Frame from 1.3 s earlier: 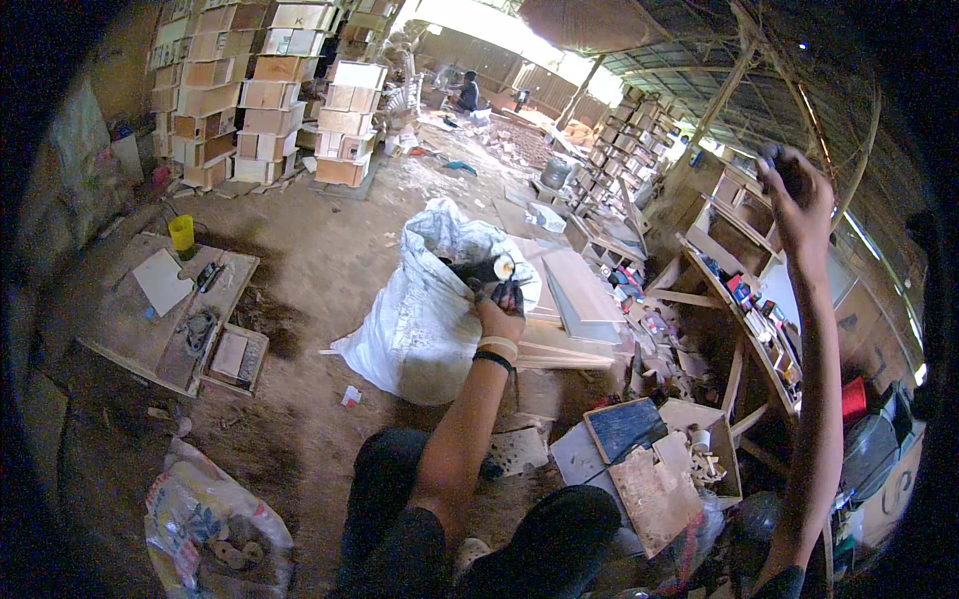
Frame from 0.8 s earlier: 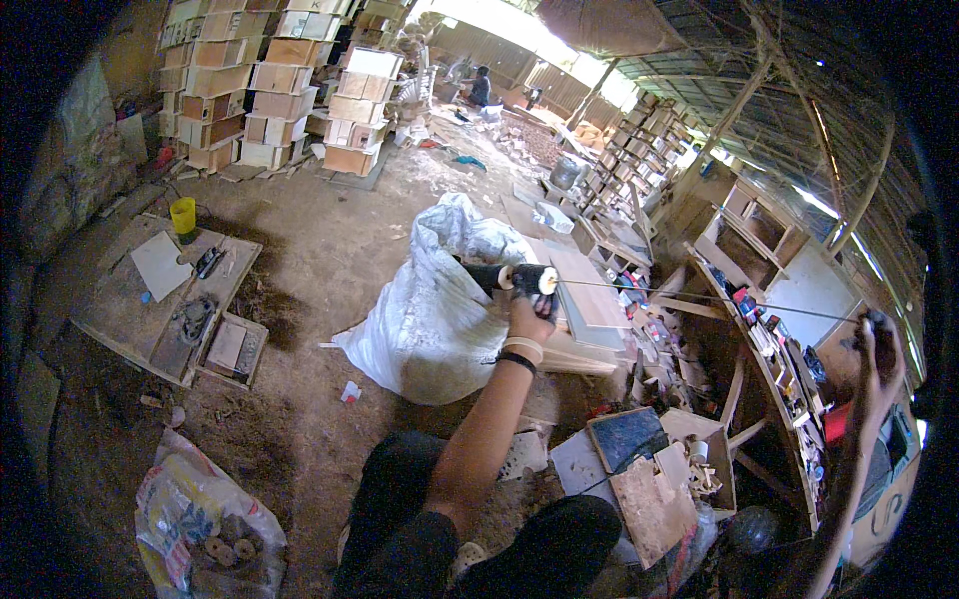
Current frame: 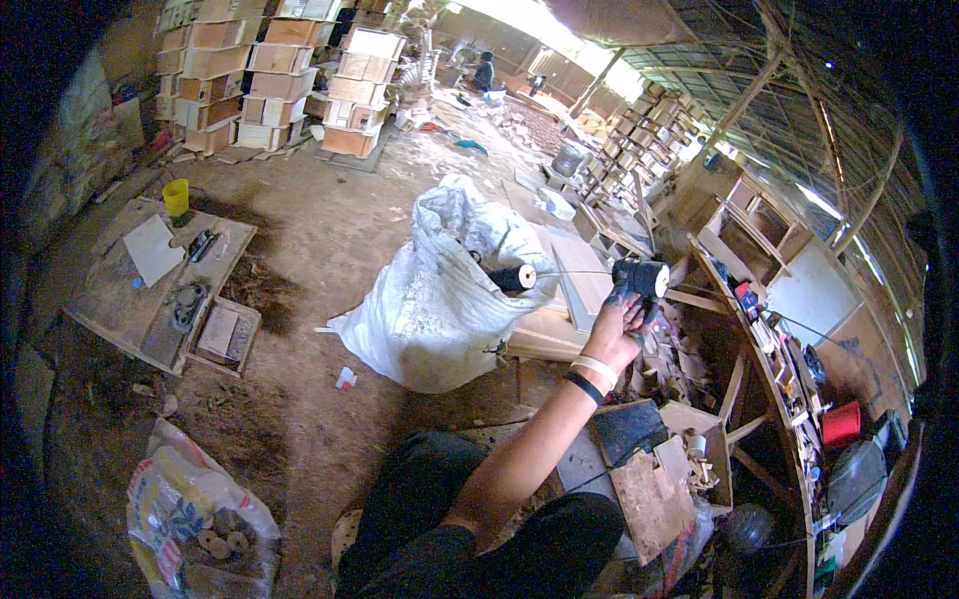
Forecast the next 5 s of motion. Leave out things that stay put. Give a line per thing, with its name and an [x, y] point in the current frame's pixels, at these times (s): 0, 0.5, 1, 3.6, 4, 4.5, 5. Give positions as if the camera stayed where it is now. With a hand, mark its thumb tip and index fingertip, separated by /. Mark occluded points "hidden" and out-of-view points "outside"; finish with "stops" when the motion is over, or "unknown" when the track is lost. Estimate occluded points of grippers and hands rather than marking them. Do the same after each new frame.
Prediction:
long thin metal rod: hidden hidden hidden [515, 410] [471, 392] [499, 340] [518, 303]
left hand: [621, 279]/[631, 282] [638, 281]/[648, 282] [631, 273]/[640, 275] [330, 234]/[334, 211] [320, 274]/[314, 281] [428, 299]/[425, 293] [262, 505]/[254, 486]

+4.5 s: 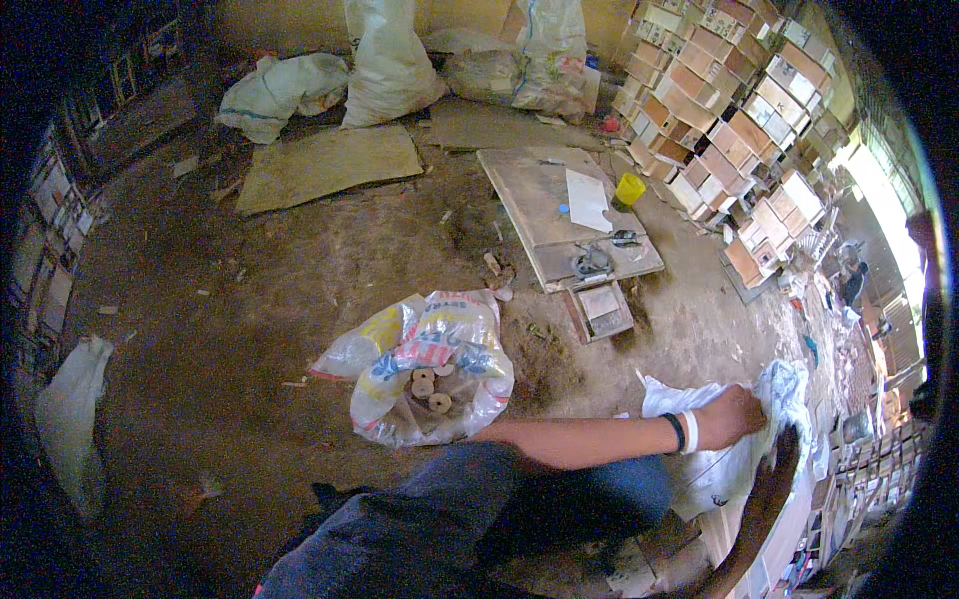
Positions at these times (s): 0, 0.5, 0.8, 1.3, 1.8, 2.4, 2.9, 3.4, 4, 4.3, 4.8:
long thin metal rod: [748, 491] [768, 484] [754, 517] [748, 514] [740, 508] hidden hidden [751, 452] [673, 417] [633, 449] [640, 426]
empty wooden spool: hidden hidden hidden hidden hidden hidden hidden [431, 349] [389, 355] [448, 287] [500, 308]
left hand: [741, 427]/[742, 422] [515, 412]/[526, 399] [423, 405]/[418, 387] [413, 396]/[411, 378] [405, 389]/[401, 367] [416, 369]/[408, 346] [428, 350]/[423, 331] [437, 362]/[437, 347] [373, 333]/[399, 337] [433, 277]/[452, 262] [491, 302]/[505, 273]
right hand: [765, 460]/[783, 434] [816, 448]/[813, 442] [812, 471]/[814, 459] [785, 473]/[787, 458] [768, 463]/[764, 452] [761, 464]/[756, 457] [751, 463]/[747, 454] [741, 461]/[740, 453] [680, 461]/[682, 441] [663, 481]/[657, 470] [668, 473]/[667, 462]

